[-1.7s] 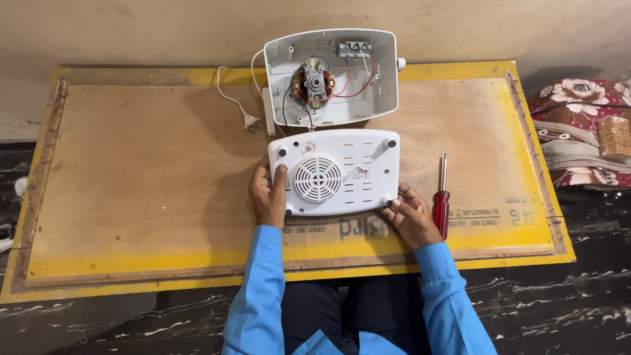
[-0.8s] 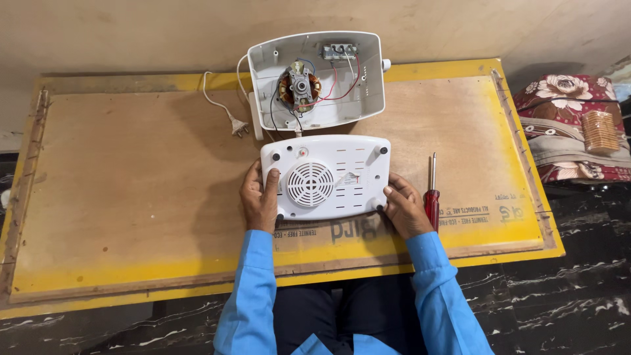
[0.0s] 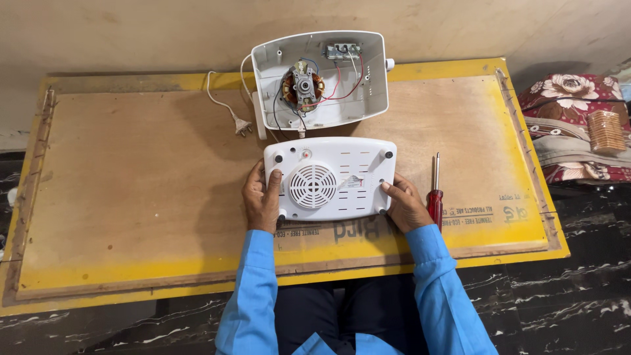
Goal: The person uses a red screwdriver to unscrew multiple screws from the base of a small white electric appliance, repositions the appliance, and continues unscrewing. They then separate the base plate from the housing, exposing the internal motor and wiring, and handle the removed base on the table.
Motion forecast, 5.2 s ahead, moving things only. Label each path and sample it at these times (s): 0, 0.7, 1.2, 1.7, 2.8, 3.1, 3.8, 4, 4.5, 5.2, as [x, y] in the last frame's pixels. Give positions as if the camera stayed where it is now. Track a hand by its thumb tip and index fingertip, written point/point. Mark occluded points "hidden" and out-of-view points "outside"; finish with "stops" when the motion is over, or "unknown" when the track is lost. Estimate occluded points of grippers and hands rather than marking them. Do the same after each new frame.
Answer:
white plastic base plate: [329, 178] [329, 178] [330, 179] [331, 165] [335, 160] [332, 162] stops
left hand: [280, 166]/[274, 152] [279, 167]/[273, 152] [281, 166]/[275, 153] [282, 159]/[276, 149] [276, 168]/[274, 148] [273, 174]/[268, 150] [322, 179]/[319, 167] [323, 181]/[322, 170] [326, 191]/[328, 183] [346, 218]/[352, 212]
right hand: [384, 182]/[374, 166] [388, 176]/[378, 157] [384, 179]/[377, 159] [378, 166]/[377, 144] [377, 153]/[379, 144] [377, 155]/[378, 144] [383, 155]/[382, 135] [396, 157]/[397, 143] [361, 186]/[366, 179] [406, 122]/[412, 121]

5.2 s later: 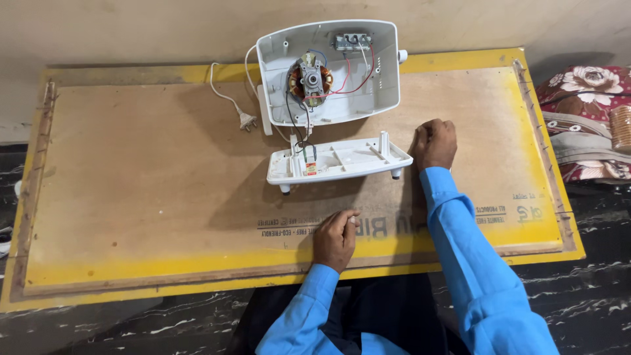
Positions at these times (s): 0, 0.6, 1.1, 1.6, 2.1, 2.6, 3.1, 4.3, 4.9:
left hand: [353, 214]/[359, 209] [352, 211]/[357, 206] [353, 209]/[357, 206] [353, 211]/[358, 207] [353, 211]/[358, 207] [351, 198]/[356, 195] [296, 174]/[306, 166] [302, 170]/[305, 151] [308, 185]/[319, 175]
right hand: [416, 116]/[423, 115] [408, 133]/[426, 119] [410, 125]/[417, 129] [410, 121]/[423, 125] [408, 122]/[425, 123] [446, 137]/[452, 128] [322, 165]/[325, 127] [318, 146]/[309, 132] [363, 151]/[359, 143]

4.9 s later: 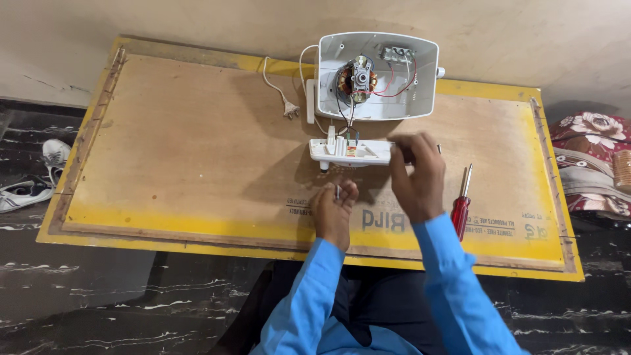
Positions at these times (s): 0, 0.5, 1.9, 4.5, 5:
small metal screw: [337, 192] hidden hidden [445, 152] [445, 152]
left hand: [331, 179]/[342, 172] [363, 210]/[375, 208] [389, 220]/[387, 218] unknown
right hand: [393, 150]/[390, 142] [370, 230]/[369, 221] [439, 136]/[448, 137] [399, 202]/[401, 202] [424, 200]/[425, 194]

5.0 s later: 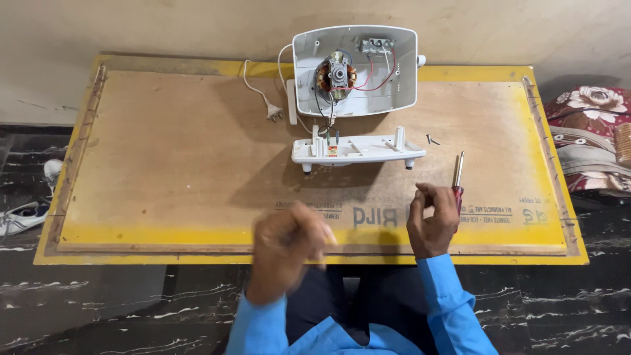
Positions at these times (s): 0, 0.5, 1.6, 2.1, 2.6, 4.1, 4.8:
white plastic base plate: [357, 150] [362, 151] [376, 156] stops
left hand: [325, 234]/[324, 243] [297, 173]/[298, 133] [320, 155]/[335, 130] [323, 155]/[339, 133] stops
right hand: [418, 192]/[418, 186] [368, 187]/[366, 154] [400, 177]/[391, 165] [397, 178]/[390, 169] stops

